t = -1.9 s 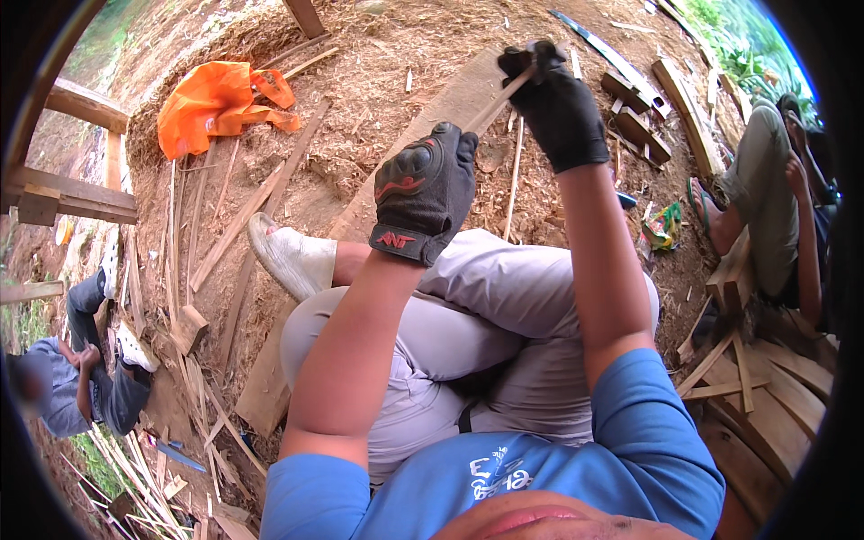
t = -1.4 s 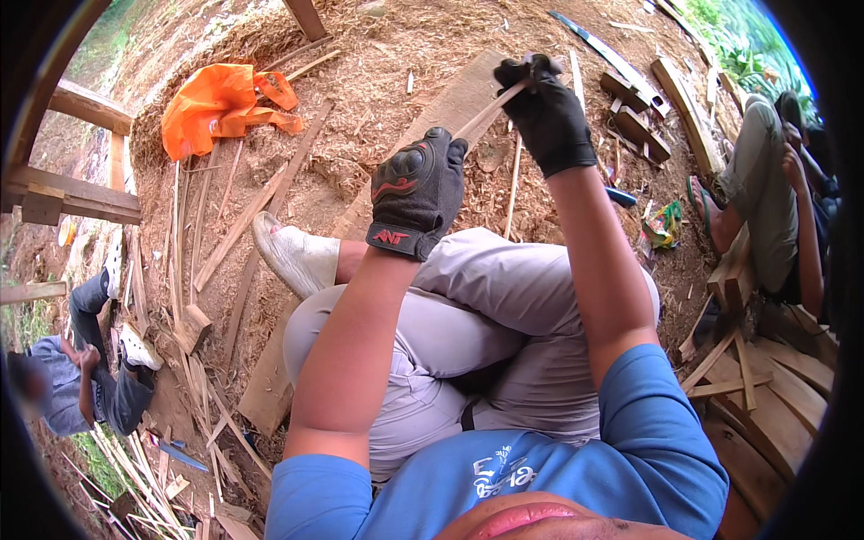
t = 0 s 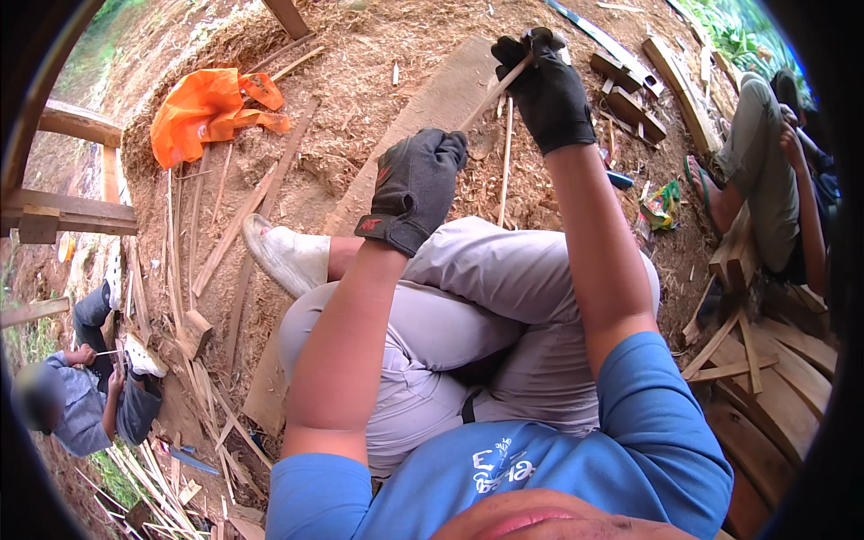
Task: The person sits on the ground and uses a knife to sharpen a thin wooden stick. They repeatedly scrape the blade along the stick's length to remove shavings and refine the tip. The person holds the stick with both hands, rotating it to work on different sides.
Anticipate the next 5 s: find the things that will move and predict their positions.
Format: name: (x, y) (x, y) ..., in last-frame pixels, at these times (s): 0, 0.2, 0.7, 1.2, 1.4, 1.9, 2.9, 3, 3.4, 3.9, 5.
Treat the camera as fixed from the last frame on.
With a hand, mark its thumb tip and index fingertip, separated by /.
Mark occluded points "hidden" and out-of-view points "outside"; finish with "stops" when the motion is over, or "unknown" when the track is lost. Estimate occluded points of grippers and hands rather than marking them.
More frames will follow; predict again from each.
thin wooden stick: (495, 93) (486, 89) (507, 73) (504, 64) (513, 65) (520, 78) (534, 85) (538, 91) (549, 90) (522, 94) (464, 111)
dark folded piece of sandpaper: (540, 43) (527, 34) (553, 29) (546, 20) (558, 22) (559, 28) (581, 31) (579, 35) (591, 41) (556, 48) (490, 60)
left hand: (454, 138)/(449, 152) (451, 134)/(444, 153) (455, 132)/(457, 137) (456, 126)/(459, 133) (456, 130)/(461, 135) (464, 136)/(464, 138) (486, 131)/(477, 144) (495, 132)/(486, 144) (496, 143)/(494, 150) (483, 135)/(470, 155) (439, 159)/(445, 169)
right hand: (530, 40)/(517, 35) (522, 45)/(498, 44) (539, 31)/(513, 30) (548, 41)/(532, 29) (603, 33)/(550, 22) (562, 36)/(556, 20) (551, 46)/(564, 32) (558, 46)/(571, 36) (575, 56)/(576, 46) (538, 59)/(551, 46) (514, 56)/(498, 46)

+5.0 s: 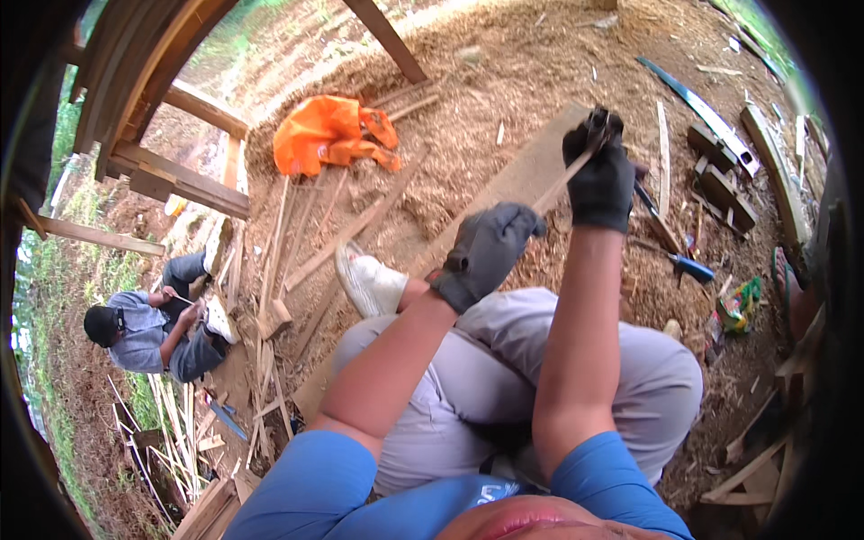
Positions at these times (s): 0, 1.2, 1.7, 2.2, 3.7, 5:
thin wooden stick: (566, 177) (580, 157) (576, 161) (586, 178) (634, 194) (579, 154)
dark folded piece of sandpaper: (599, 127) (615, 118) (601, 125) (622, 136) (656, 158) (541, 168)
left hand: (530, 220)/(536, 231) (533, 183)/(538, 208) (537, 190)/(541, 217) (558, 195)/(559, 217) (602, 217)/(596, 236) (549, 205)/(551, 226)
right hand: (623, 126)/(608, 113) (637, 119)/(622, 105) (619, 123)/(610, 110) (631, 131)/(624, 118) (658, 151)/(653, 143) (569, 158)/(561, 159)

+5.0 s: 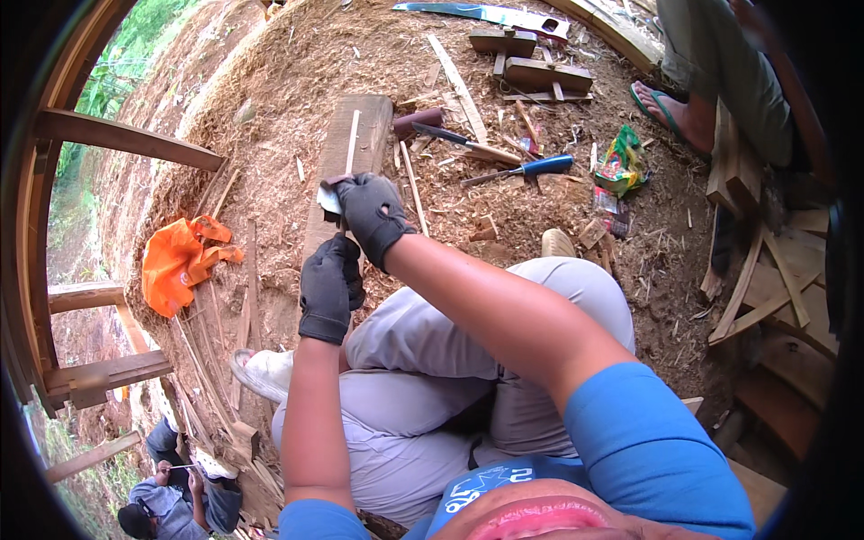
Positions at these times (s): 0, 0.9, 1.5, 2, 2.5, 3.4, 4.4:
thin wooden stick: (348, 165) (373, 183) (381, 180) (402, 172) (385, 183) (378, 176) (387, 185)
dark folded piece of sandpaper: (331, 198) (372, 172) (385, 186) (415, 111) (394, 171) (373, 165) (393, 119)
left hand: (346, 234)/(358, 251) (363, 232)/(372, 252) (370, 233)/(381, 250) (382, 234)/(391, 239) (368, 241)/(380, 247) (366, 246)/(377, 253) (364, 246)/(381, 255)
right hand: (348, 171)/(345, 176) (375, 153)/(366, 154) (385, 160)/(375, 159) (413, 101)/(404, 115) (384, 176)/(386, 154) (365, 142)/(366, 145) (387, 114)/(378, 124)

